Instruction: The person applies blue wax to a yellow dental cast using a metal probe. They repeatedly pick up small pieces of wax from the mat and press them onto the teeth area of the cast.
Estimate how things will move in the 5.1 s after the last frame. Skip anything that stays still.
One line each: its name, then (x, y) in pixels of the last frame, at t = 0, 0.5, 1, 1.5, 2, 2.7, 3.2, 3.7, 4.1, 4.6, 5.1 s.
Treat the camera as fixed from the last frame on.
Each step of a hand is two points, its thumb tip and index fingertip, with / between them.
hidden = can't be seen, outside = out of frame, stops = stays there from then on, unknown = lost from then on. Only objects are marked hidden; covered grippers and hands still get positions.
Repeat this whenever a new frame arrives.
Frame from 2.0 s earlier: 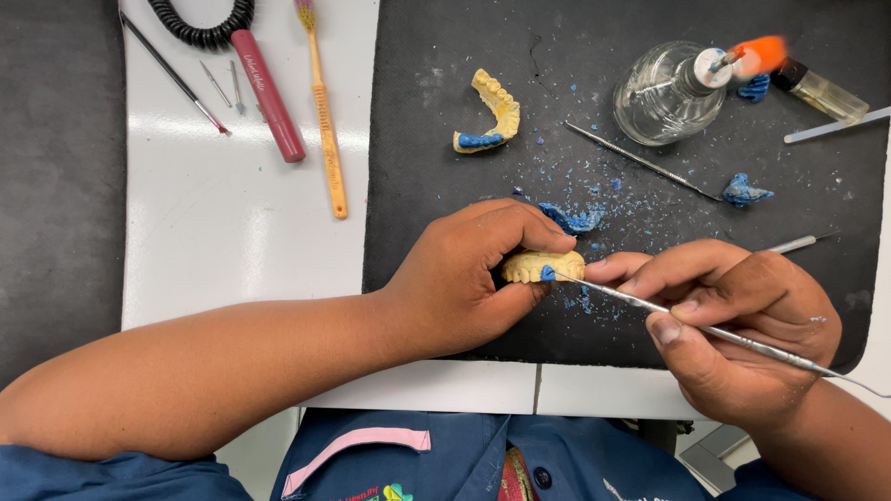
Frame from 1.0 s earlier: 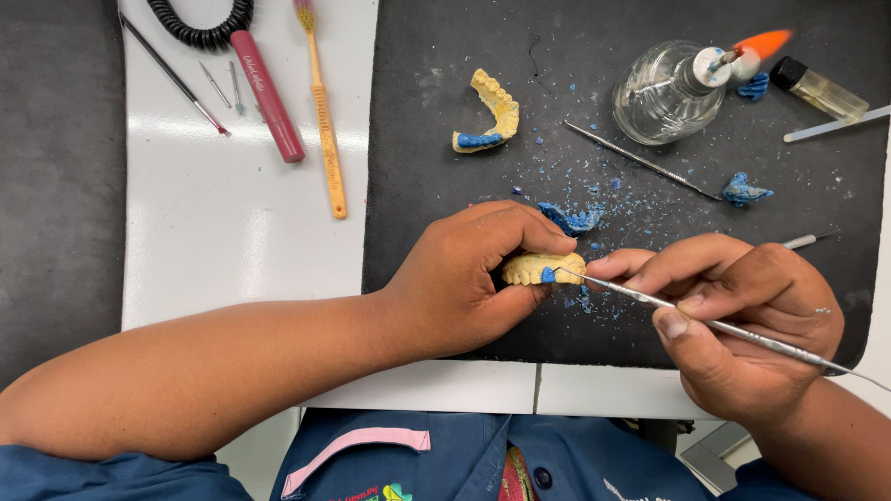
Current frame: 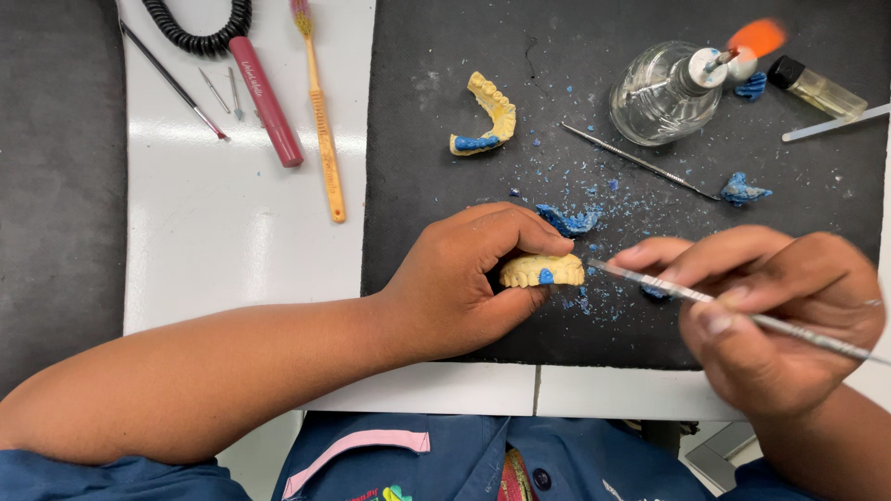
yellow dental cast with one blue wax tooth: (542, 270) (543, 264) (539, 257) (520, 223) (521, 226) (522, 228) (540, 258) (536, 269) stops
double-ended metal probe: (752, 316) (889, 135) outside (730, 278) (729, 260) outside (745, 279) (714, 318) (716, 321) stops
left hand: (541, 294)/(560, 251) (550, 286)/(561, 245) (547, 280)/(555, 236) (540, 241)/(532, 196) (542, 247)/(533, 200) (541, 247)/(532, 204) (546, 281)/(556, 238) (532, 285)/(554, 248) stops
right hand: (718, 298)/(733, 291) (868, 128)/(835, 138) (875, 130)/(842, 139) (656, 254)/(690, 257) (652, 240)/(686, 249) outside/(855, 133) (724, 277)/(758, 265) (669, 304)/(708, 295) (665, 305)/(706, 297) (663, 307)/(707, 298) (665, 311)/(707, 306)

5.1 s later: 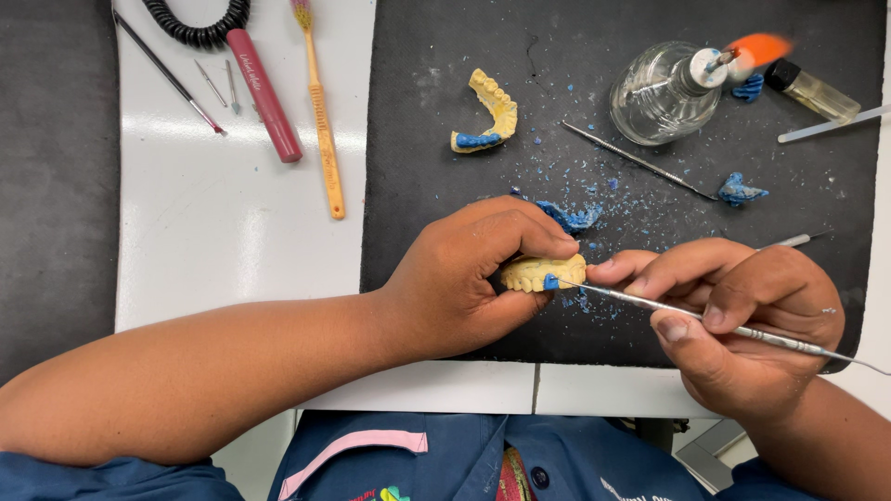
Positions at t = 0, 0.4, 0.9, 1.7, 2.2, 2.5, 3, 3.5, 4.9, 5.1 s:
yellow dental cast with one blue wax tooth: (543, 273) (542, 252) (543, 242) (543, 241) (540, 232) (536, 223) (534, 226) (534, 230) (540, 260) (537, 265)
double-ended metal probe: (724, 327) (776, 283) outside (890, 133) outside (771, 230) (756, 238) (755, 234) (730, 294) (717, 306)
left hand: (542, 288)/(562, 251) (546, 274)/(556, 233) (546, 263)/(553, 222) (546, 263)/(556, 222) (547, 254)/(553, 212) (548, 243)/(546, 198) (546, 247)/(547, 201) (546, 250)/(547, 208) (537, 282)/(553, 238) (537, 280)/(556, 243)
right hand: (671, 312)/(713, 306) (739, 264)/(792, 254) (871, 123)/(856, 138) (878, 108)/(865, 124) (879, 107)/(860, 131) (697, 213)/(738, 223) (677, 231)/(717, 239) (677, 225)/(714, 233) (700, 283)/(737, 260) (681, 289)/(720, 282)

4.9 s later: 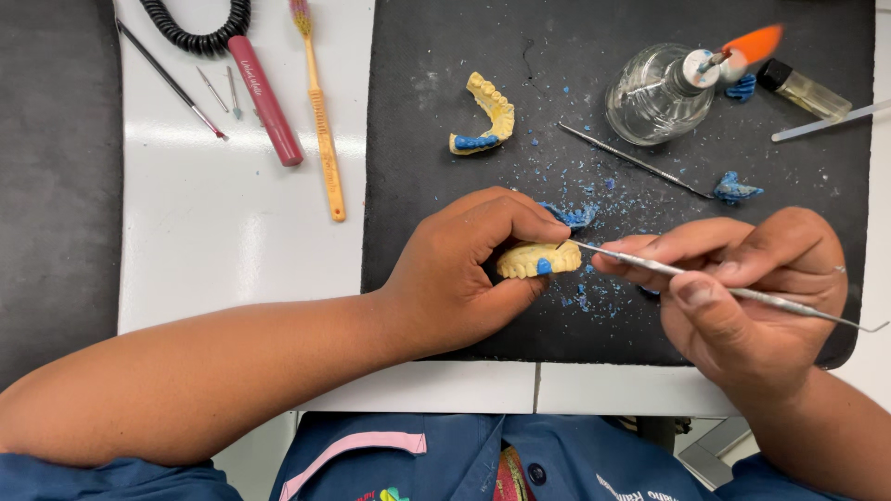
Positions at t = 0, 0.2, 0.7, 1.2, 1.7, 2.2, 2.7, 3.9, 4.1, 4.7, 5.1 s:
yellow dental cast with one blue wax tooth: (539, 259) (535, 264) (536, 267) (537, 269) (538, 269) (539, 271) (540, 270) (536, 244) stops
double-ended metal probe: (724, 289) (712, 302) (712, 307) (711, 305) (712, 307) (714, 308) (716, 309) (859, 127) (780, 215) (747, 236) (757, 230)
left hand: (536, 280)/(551, 237) (536, 279)/(554, 242) (537, 282)/(554, 245) (538, 284)/(557, 248) (538, 284)/(558, 247) (539, 287)/(558, 251) (541, 286)/(557, 249) (543, 267)/(553, 219) stops
right hand: (695, 279)/(730, 256) (677, 285)/(714, 277) (672, 295)/(711, 288) (671, 292)/(706, 281) (669, 294)/(707, 281) (676, 294)/(715, 283) (680, 292)/(716, 282) (852, 136)/(827, 149) (731, 194)/(771, 198) (667, 223)/(705, 230) (683, 214)/(722, 221)

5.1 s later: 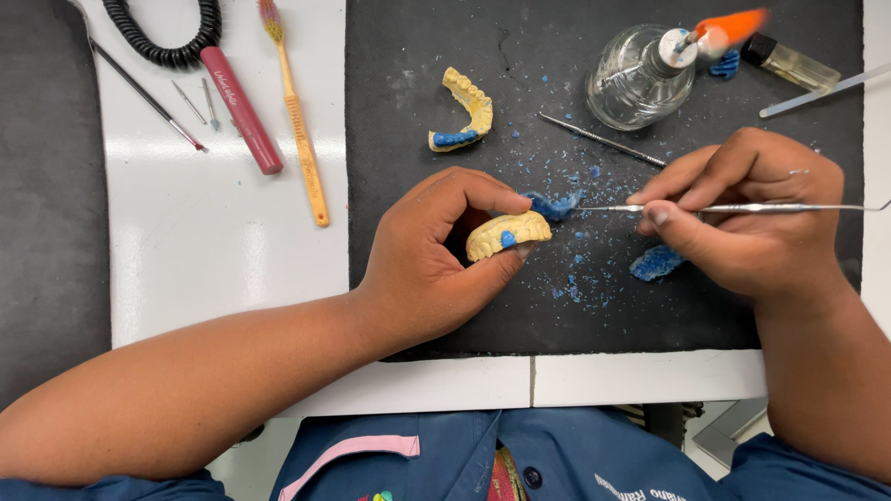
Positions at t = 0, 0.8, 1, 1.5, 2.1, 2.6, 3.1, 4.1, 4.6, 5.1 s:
yellow dental cast with one blue wax tooth: (508, 232) (511, 247) (512, 259) (508, 266) (509, 267) (512, 270) (512, 270) (511, 270) stops
double-ended metal probe: (734, 207) (793, 172) (692, 271) (683, 284) (681, 284) (684, 282) (682, 284) (683, 290) (748, 221) (843, 71)
left hand: (522, 253)/(522, 209) (526, 264)/(525, 224) (523, 275)/(523, 233) (524, 286)/(522, 244) (524, 287)/(522, 249) (523, 289)/(523, 247) (524, 291)/(525, 250) (521, 290)/(522, 249) (518, 286)/(522, 243) (518, 276)/(525, 239)
right hand: (660, 196)/(698, 200) (787, 171)/(782, 169) (673, 270)/(700, 245) (643, 277)/(679, 255) (641, 276)/(675, 253) (647, 273)/(683, 250) (644, 276)/(677, 253) (642, 281)/(678, 260) (753, 220)/(738, 211) (838, 110)/(803, 101)

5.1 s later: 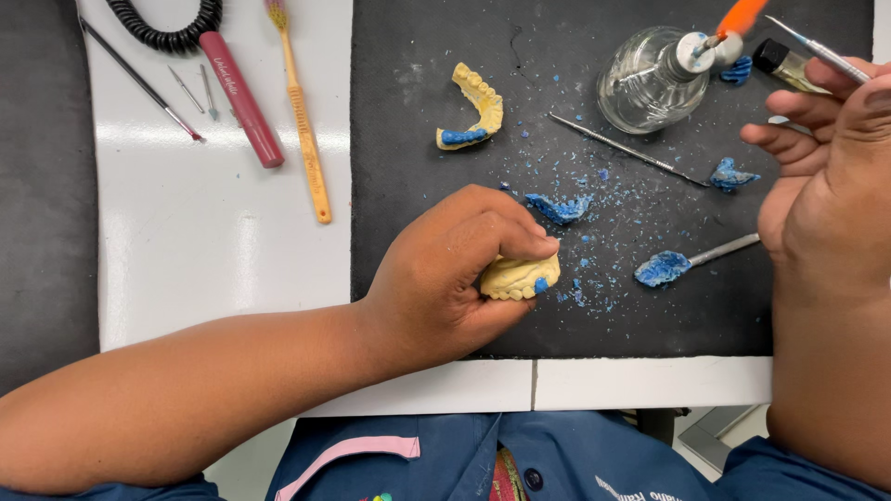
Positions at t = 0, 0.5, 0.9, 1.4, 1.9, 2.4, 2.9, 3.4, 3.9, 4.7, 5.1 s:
yellow dental cast with one blue wax tooth: (521, 276) (525, 263) (518, 250) (519, 248) (516, 247) (515, 250) (517, 251) (521, 253) (524, 255) (530, 270) (532, 274)
double-ended metal probe: (870, 82) (857, 89) (848, 88) (760, 217) (731, 232) (732, 214) (744, 200) (871, 94) (822, 181) (700, 306) (700, 306)
curved blue wax piece: (558, 209) (558, 209) (558, 209) (558, 209) (561, 207) (560, 189) stops
left hand: (530, 287)/(543, 251) (526, 278)/(543, 237) (500, 265)/(526, 229) (506, 266)/(530, 226) (515, 263)/(528, 225) (512, 268)/(528, 230) (515, 271)/(529, 230) (533, 272)/(534, 227) (536, 275)/(533, 229) (525, 287)/(540, 251) (526, 290)/(543, 254)
right hand: (862, 122)/(824, 110) (855, 122)/(830, 104) (853, 121)/(814, 109) (711, 208)/(734, 205) (653, 226)/(674, 224) (655, 207)/(677, 213) (670, 192)/(698, 190) (875, 111)/(845, 109) (806, 172)/(793, 168) (640, 301)/(684, 286) (642, 301)/(680, 288)

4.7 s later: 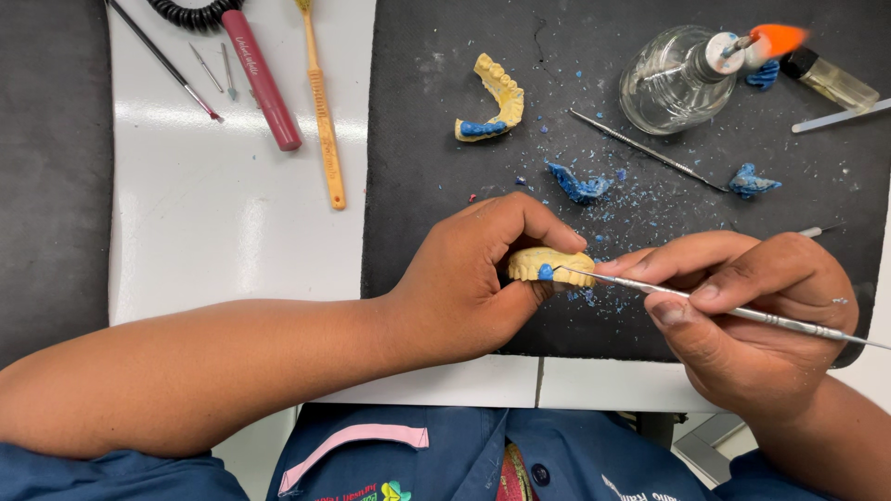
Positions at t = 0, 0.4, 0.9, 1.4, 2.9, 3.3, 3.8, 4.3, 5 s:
yellow dental cast with one blue wax tooth: (551, 266) (553, 270) (553, 271) (552, 271) (546, 276) (551, 275) (545, 268) (541, 257) (537, 249)
double-ended metal probe: (727, 309) (727, 310) (726, 311) (725, 311) (812, 221) outside outside (887, 150) (778, 222)
left hand: (544, 283)/(563, 246) (545, 286)/(566, 249) (545, 291)/(564, 254) (548, 290)/(564, 254) (552, 298)/(565, 255) (553, 296)/(571, 256) (552, 287)/(569, 247) (555, 275)/(559, 231) (555, 269)/(556, 225)
right hand: (663, 301)/(711, 288) (665, 302)/(707, 290) (664, 304)/(707, 291) (666, 302)/(702, 289) (819, 226)/(801, 219) (869, 123)/(845, 116) (866, 112)/(842, 112) (850, 131)/(829, 150) (674, 205)/(711, 207)

